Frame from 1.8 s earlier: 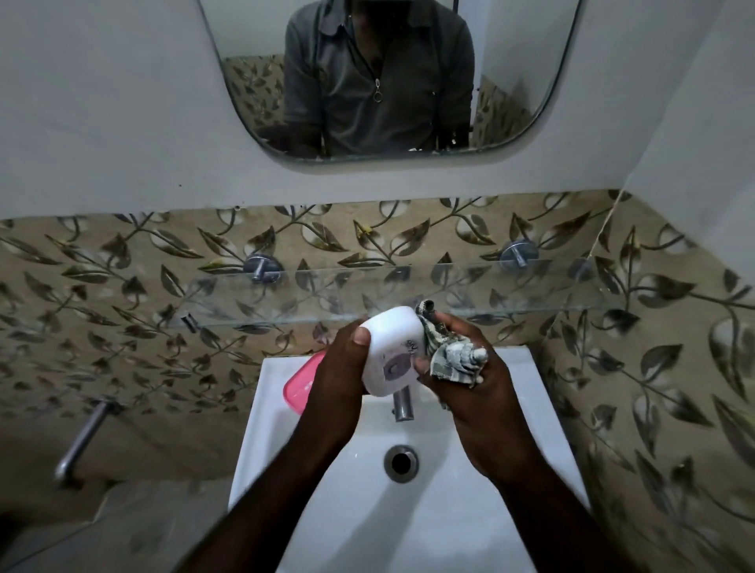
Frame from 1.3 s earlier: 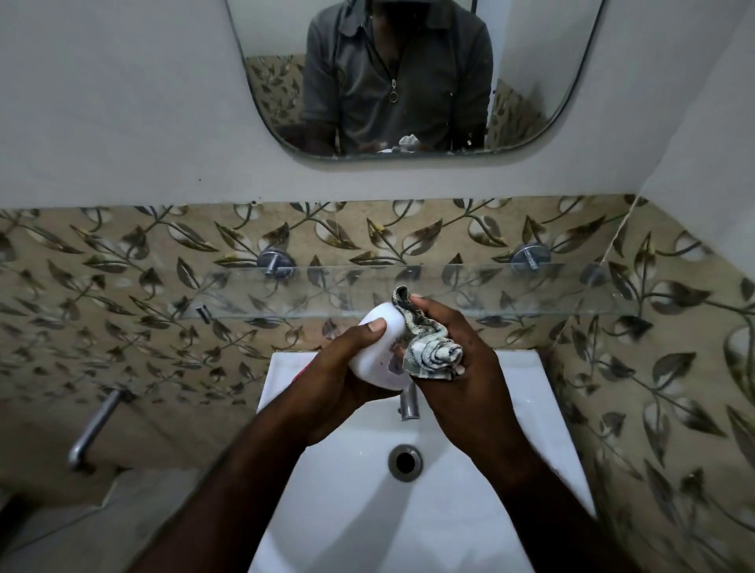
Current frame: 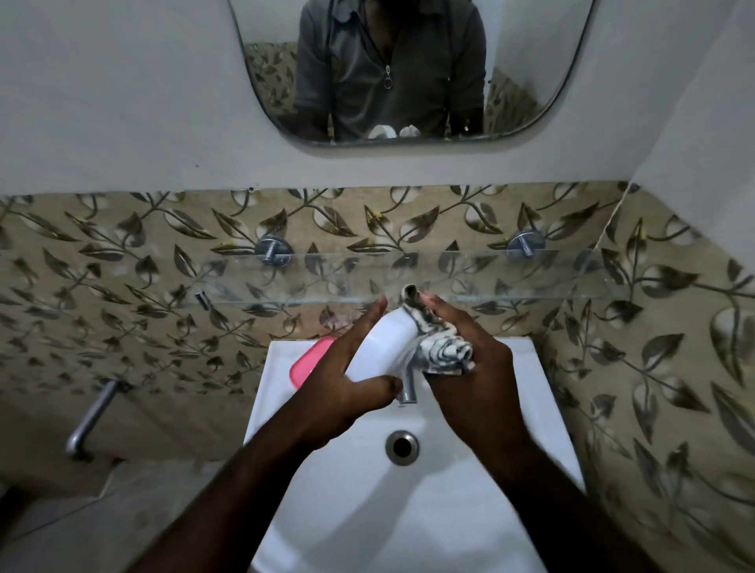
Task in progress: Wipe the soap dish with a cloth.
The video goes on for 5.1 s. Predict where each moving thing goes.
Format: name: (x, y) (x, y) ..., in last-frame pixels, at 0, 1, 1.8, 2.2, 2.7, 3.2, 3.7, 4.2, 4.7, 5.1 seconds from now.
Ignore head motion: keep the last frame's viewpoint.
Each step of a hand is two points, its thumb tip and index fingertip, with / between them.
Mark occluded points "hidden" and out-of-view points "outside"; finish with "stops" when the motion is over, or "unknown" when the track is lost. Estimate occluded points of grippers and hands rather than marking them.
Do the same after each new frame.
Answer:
white plastic soap dish: (385, 350) (378, 335) (416, 289) (409, 279) (421, 256) (402, 272) (406, 257) (393, 262) stops
black and white checkered cloth: (439, 341) (429, 350) (483, 266) (468, 267) (490, 244) (440, 271) (465, 236) (417, 264) (448, 241) (434, 250)
left hand: (397, 389)/(387, 306) (398, 362)/(406, 284) (418, 319)/(430, 224) (432, 305)/(441, 204) (429, 297)/(451, 252) (434, 292)/(442, 264) (416, 293)/(422, 266) (433, 282)/(438, 270) (405, 292)/(408, 272) (419, 291)/(426, 273)
right hand: (419, 351)/(423, 292) (413, 342)/(410, 280) (434, 267)/(458, 212) (421, 272)/(453, 205) (461, 255)/(460, 191) (420, 270)/(420, 207) (448, 242)/(441, 184) (409, 264)/(403, 196) (435, 251)/(427, 191) (420, 262)/(412, 194)

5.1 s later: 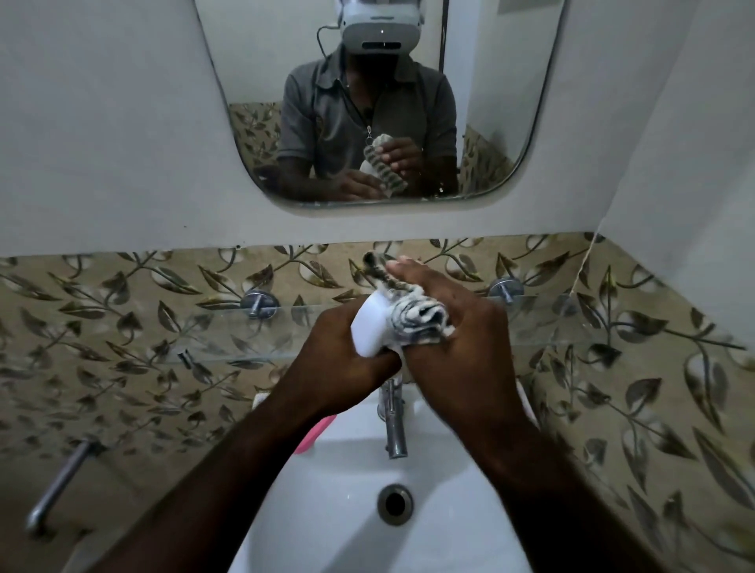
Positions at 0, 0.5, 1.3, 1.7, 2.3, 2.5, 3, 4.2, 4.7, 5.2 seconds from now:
white plastic soap dish: (377, 324) (346, 304) (332, 314) (337, 326) (319, 311) (337, 326) (347, 326) (466, 296) (462, 309) (443, 323)
black and white checkered cloth: (414, 311) (421, 324) (418, 312) (345, 288) (321, 335) (337, 293) (348, 283) (516, 379) (508, 374) (390, 437)
left hand: (401, 350)/(408, 331) (369, 284)/(350, 264) (289, 264)/(332, 259) (313, 269)/(355, 262) (295, 256)/(344, 269) (312, 264)/(356, 266) (320, 261)/(366, 262) (494, 308)/(458, 276) (488, 312)/(459, 274) (343, 414)/(340, 413)
right hand: (401, 322)/(390, 259) (391, 335)/(393, 291) (399, 321)/(395, 287) (345, 317)/(331, 257) (327, 339)/(308, 315) (337, 305)/(320, 270) (348, 300)/(334, 263) (517, 360)/(514, 351) (508, 352)/(499, 342) (391, 427)/(382, 414)

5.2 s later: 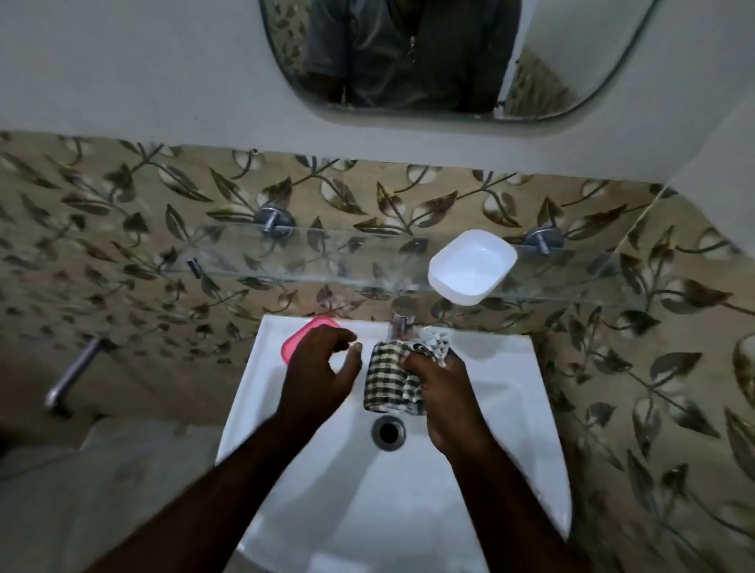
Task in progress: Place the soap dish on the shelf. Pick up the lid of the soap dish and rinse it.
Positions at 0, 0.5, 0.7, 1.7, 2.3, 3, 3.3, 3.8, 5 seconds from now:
pink slotted soap dish lid: (307, 339) (307, 339) (300, 335) (305, 316) (338, 341) (344, 343) (342, 325) (361, 314) (343, 350)
black and white checkered cloth: (401, 373) (360, 357) (356, 352) (389, 362) (408, 373) (404, 366) (411, 344) (414, 348) (397, 322)
left hand: (357, 345)/(353, 344) (321, 382)/(287, 330) (317, 376)/(290, 329) (324, 356)/(299, 292) (304, 333)/(309, 312) (314, 342)/(316, 324) (312, 330)/(313, 313) (321, 324)/(325, 308) (306, 306)/(360, 313)
right hand: (403, 365)/(396, 351) (362, 353)/(360, 337) (344, 331)/(353, 339) (371, 313)/(380, 331) (388, 329)/(387, 319) (396, 336)/(391, 313) (404, 328)/(394, 302) (408, 326)/(405, 301) (386, 332)/(393, 302)

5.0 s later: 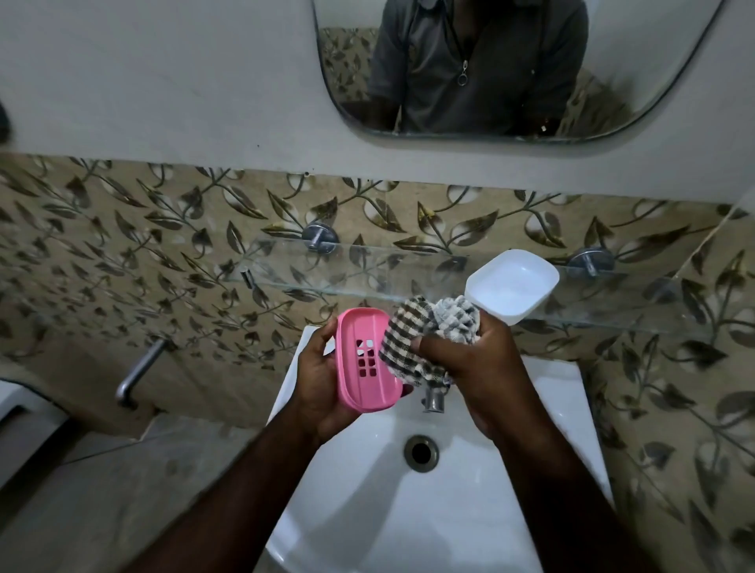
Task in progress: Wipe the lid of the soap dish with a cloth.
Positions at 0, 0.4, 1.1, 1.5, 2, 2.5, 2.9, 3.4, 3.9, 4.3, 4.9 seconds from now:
pink slotted soap dish lid: (368, 359) (391, 360) (355, 317) (354, 292) (348, 272) (346, 242) (362, 242) (360, 262) (357, 272) (350, 276) (356, 292)
black and white checkered cloth: (427, 338) (410, 330) (366, 321) (358, 301) (352, 265) (365, 302) (383, 307) (376, 317) (364, 311) (356, 303) (368, 262)
left hand: (341, 319)/(393, 328) (370, 305)/(418, 312) (332, 256)/(394, 285) (333, 230)/(393, 262) (329, 204)/(394, 239) (313, 182)/(376, 197) (325, 187)/(384, 202) (327, 199)/(380, 229) (326, 212)/(379, 247) (319, 214)/(376, 249) (324, 223)/(382, 249)
right hand: (415, 347)/(423, 318) (385, 329)/(407, 302) (346, 317)/(355, 282) (339, 297)/(348, 273) (335, 263)/(340, 232) (341, 315)/(345, 297) (362, 316)/(362, 301) (365, 326)/(359, 307) (356, 319)/(355, 300) (349, 311)/(348, 294) (360, 273)/(366, 258)

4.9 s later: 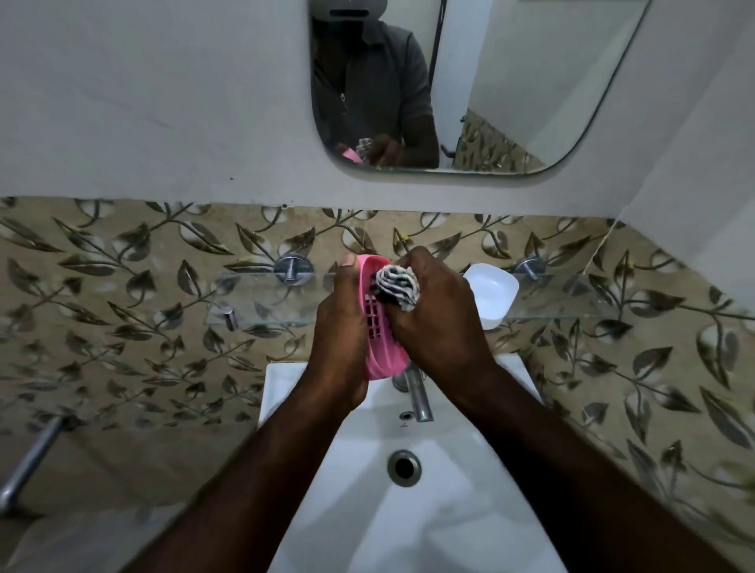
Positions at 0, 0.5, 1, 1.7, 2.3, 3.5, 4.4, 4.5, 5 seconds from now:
pink slotted soap dish lid: (379, 317) (373, 308) (364, 312) (365, 326) (358, 331) (369, 315) (358, 314) (367, 317) (359, 307)
black and white checkered cloth: (395, 287) (400, 307) (397, 336) (384, 338) (374, 371) (399, 349) (388, 364) (396, 356) (385, 347)
left hand: (350, 254)/(390, 273) (343, 242)/(382, 269) (334, 248)/(381, 280) (340, 264)/(406, 297) (334, 270)/(382, 305) (366, 269)/(405, 299) (358, 296)/(374, 286) (360, 296)/(381, 289) (350, 284)/(371, 281)
right hand: (384, 298)/(396, 283) (387, 317)/(395, 308) (381, 343)/(392, 332) (366, 348)/(370, 325) (365, 382)/(369, 372) (360, 362)/(389, 343) (383, 363)/(370, 343) (402, 366)/(384, 345) (388, 357)/(372, 342)

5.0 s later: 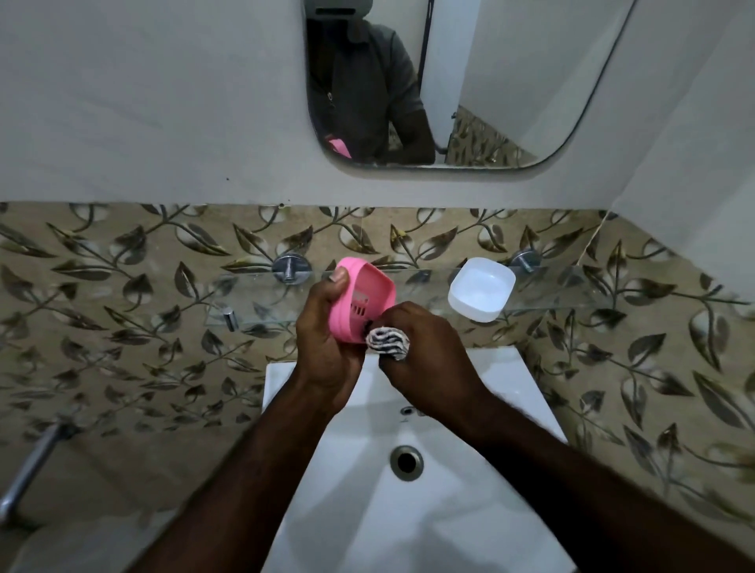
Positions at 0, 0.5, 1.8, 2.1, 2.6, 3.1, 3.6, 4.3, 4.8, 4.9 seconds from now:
pink slotted soap dish lid: (361, 302) (352, 288) (345, 302) (354, 324) (364, 332) (365, 319) (376, 313) (385, 277) (361, 288) (360, 297)
black and white checkered cloth: (387, 341) (387, 351) (372, 360) (402, 280) (378, 310) (383, 305) (399, 307) (420, 296) (420, 309) (426, 299)
left hand: (351, 279)/(371, 277) (315, 249)/(377, 267) (325, 267)/(367, 282) (330, 286)/(377, 296) (341, 286)/(392, 293) (344, 274)/(399, 285) (357, 264)/(408, 281) (384, 264)/(380, 225) (399, 289)/(319, 222) (400, 293)/(318, 240)
right hand: (390, 352)/(373, 337) (381, 342)/(374, 327) (382, 355)/(360, 343) (377, 295)/(387, 265) (365, 319)/(361, 286) (366, 308)/(365, 287) (375, 306)/(377, 285) (385, 276)/(382, 266) (389, 308)/(394, 296) (397, 298)/(404, 274)

